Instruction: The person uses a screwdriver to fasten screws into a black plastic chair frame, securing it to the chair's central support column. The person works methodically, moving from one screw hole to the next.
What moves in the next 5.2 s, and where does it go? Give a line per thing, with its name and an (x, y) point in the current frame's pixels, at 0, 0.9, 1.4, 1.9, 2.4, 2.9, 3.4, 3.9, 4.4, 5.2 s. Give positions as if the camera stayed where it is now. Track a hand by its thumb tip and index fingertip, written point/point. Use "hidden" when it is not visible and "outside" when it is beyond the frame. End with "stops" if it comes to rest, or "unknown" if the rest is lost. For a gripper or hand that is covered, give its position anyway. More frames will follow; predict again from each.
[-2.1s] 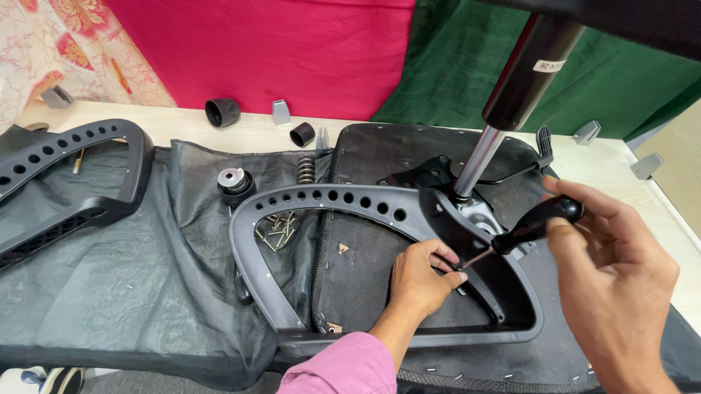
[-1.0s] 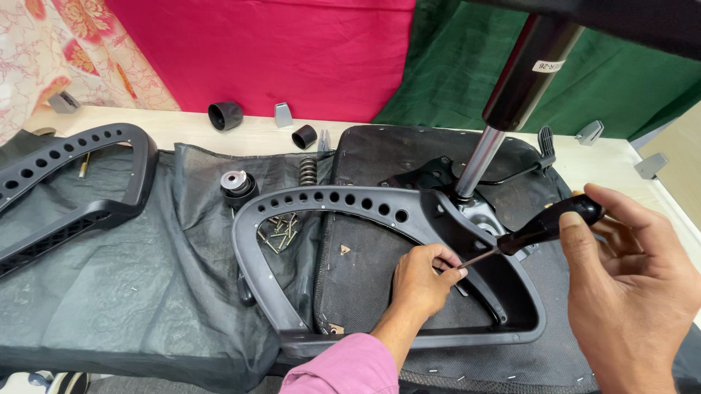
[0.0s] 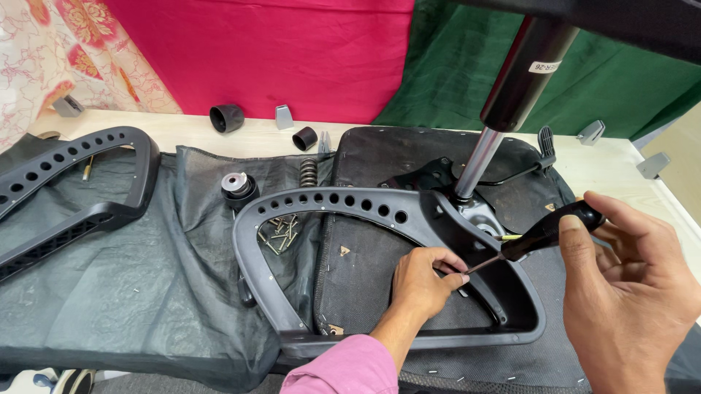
black-handled screwdriver: (537, 236) (551, 254) (534, 262) (522, 272) (469, 210) (419, 179) (420, 185) stops
left hand: (464, 280)/(463, 272) (370, 216)/(360, 218) (435, 267)/(447, 263) (427, 267)/(433, 267) (377, 216)/(382, 230) (388, 221)/(401, 230) (383, 223)/(397, 229) (387, 222)/(401, 230) (389, 222)/(401, 230) (380, 231)/(392, 228)
right hand: (570, 222)/(598, 199) (585, 244)/(618, 220) (571, 256)/(609, 236) (559, 266)/(594, 251) (494, 199)/(518, 169) (434, 163)/(449, 135) (436, 169)/(455, 143) (431, 170)/(449, 146) (429, 169)/(448, 143) (437, 174)/(459, 150)

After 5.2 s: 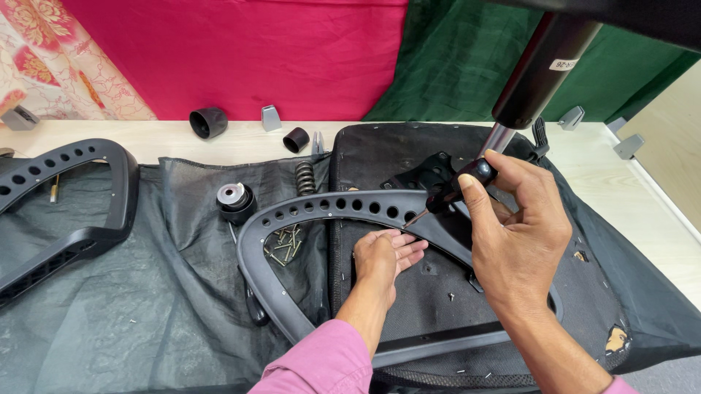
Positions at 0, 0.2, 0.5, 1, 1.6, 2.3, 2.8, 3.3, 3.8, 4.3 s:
black-handled screwdriver: (448, 194) (456, 193) (454, 194) (448, 196) (438, 199) (446, 200) (429, 204) (421, 205) (414, 211) (419, 211)
left hand: (388, 235)/(398, 230) (388, 234)/(398, 230) (389, 231)/(398, 231) (377, 229)/(398, 233) (386, 236)/(397, 232) (387, 233)/(394, 231) (387, 231)/(397, 232) (391, 230)/(399, 232) (350, 209)/(384, 212) (362, 202)/(399, 205)
right hand: (464, 180)/(487, 154) (474, 180)/(496, 152) (475, 183)/(499, 154) (468, 184)/(489, 158) (456, 191)/(461, 156) (455, 198)/(480, 159) (397, 201)/(408, 181) (391, 201)/(398, 174) (422, 187)/(437, 157) (432, 183)/(448, 162)

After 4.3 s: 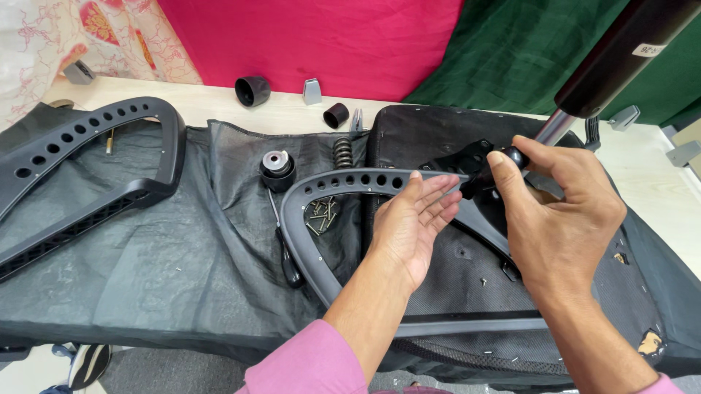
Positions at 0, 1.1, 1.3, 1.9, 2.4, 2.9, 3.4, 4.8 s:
black-handled screwdriver: (480, 182) (502, 177) (517, 179) (473, 170) (476, 158) (486, 159) (487, 161) (498, 162)
left hand: (414, 172)/(449, 180) (447, 210)/(439, 209) (453, 209)/(446, 202) (448, 203)/(438, 203) (446, 204)/(435, 202) (448, 199)/(440, 197) (448, 201)/(437, 200) (422, 199)/(410, 199)
right hand: (498, 154)/(518, 134) (508, 171)/(512, 136) (494, 175)/(511, 144) (467, 163)/(476, 139) (491, 150)/(499, 117) (509, 150)/(515, 114) (480, 160)/(501, 123) (524, 157)/(530, 125)

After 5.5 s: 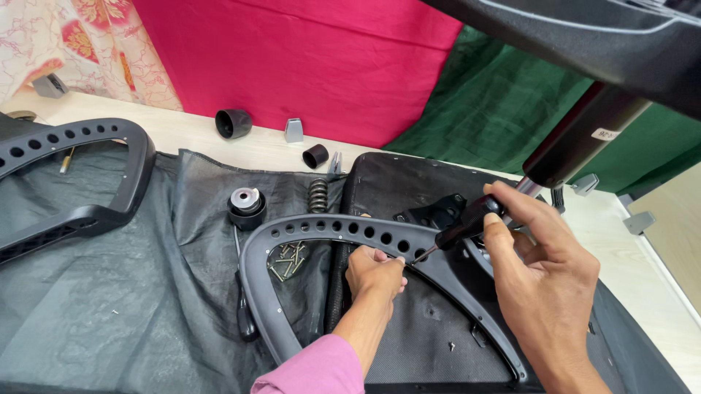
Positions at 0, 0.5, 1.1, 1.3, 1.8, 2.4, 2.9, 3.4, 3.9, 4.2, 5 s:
black-handled screwdriver: (458, 231) (468, 232) (469, 232) (464, 237) (465, 233) (469, 229) (471, 230) (476, 235) (474, 233) (473, 234) (492, 242)
left hand: (400, 260)/(387, 260) (411, 264)/(397, 258) (405, 255)/(387, 252) (406, 256)/(387, 251) (404, 256)/(390, 256) (405, 256)/(391, 255) (406, 255)/(394, 255) (405, 257)/(395, 257) (411, 263)/(401, 254) (415, 266)/(408, 257) (415, 261)/(412, 258)
right hand: (489, 222)/(494, 190) (485, 225)/(502, 195) (504, 228)/(519, 194) (480, 228)/(503, 200) (490, 224)/(518, 188) (500, 221)/(517, 191) (493, 216)/(520, 188) (505, 229)/(526, 197) (514, 232)/(521, 197) (499, 232)/(517, 196) (518, 233)/(548, 211)

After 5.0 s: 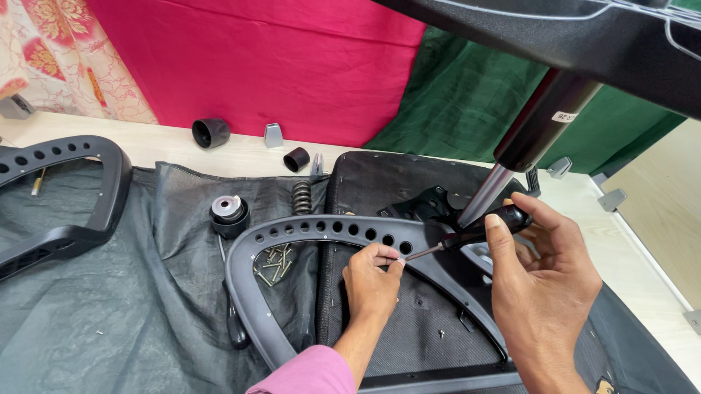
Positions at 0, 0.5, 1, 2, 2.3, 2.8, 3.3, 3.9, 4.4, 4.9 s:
black-handled screwdriver: (469, 234) (461, 233) (457, 231) (456, 231) (456, 232) (447, 233) stops
left hand: (401, 260)/(398, 257) (393, 253)/(377, 253) stops
right hand: (492, 224)/(518, 201) (480, 223)/(504, 201) (476, 222)/(497, 201) (478, 224)/(497, 200) (476, 222)/(497, 199) (460, 231)/(476, 204) (473, 221)/(482, 187) (457, 225)/(480, 191) (464, 232)/(484, 182) (459, 224)/(478, 189)

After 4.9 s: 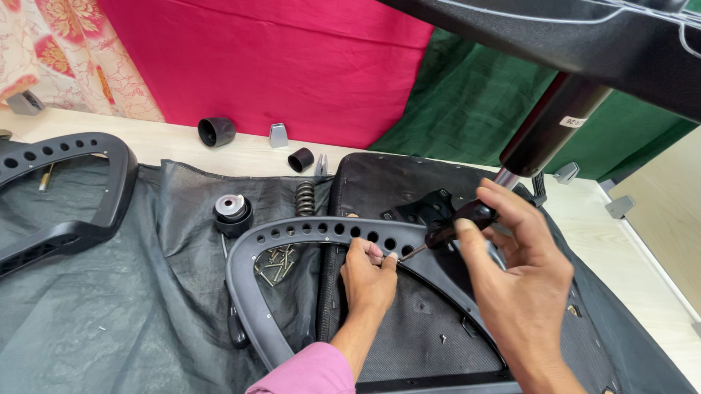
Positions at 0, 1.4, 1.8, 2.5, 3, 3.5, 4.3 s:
black-handled screwdriver: (450, 230) (481, 263) (485, 268) (478, 260) (474, 256) stops
left hand: (395, 254)/(378, 256) (399, 264)/(397, 264) (398, 260)/(395, 258) (404, 266)/(399, 256) (401, 259)/(399, 259) (394, 255)/(391, 256) (388, 249)/(399, 264)
right hand: (463, 227)/(483, 191) (489, 250)/(521, 220) (492, 255)/(523, 225) (489, 250)/(522, 219) (486, 246)/(517, 216) (486, 244)/(520, 212) (481, 245)/(513, 214)

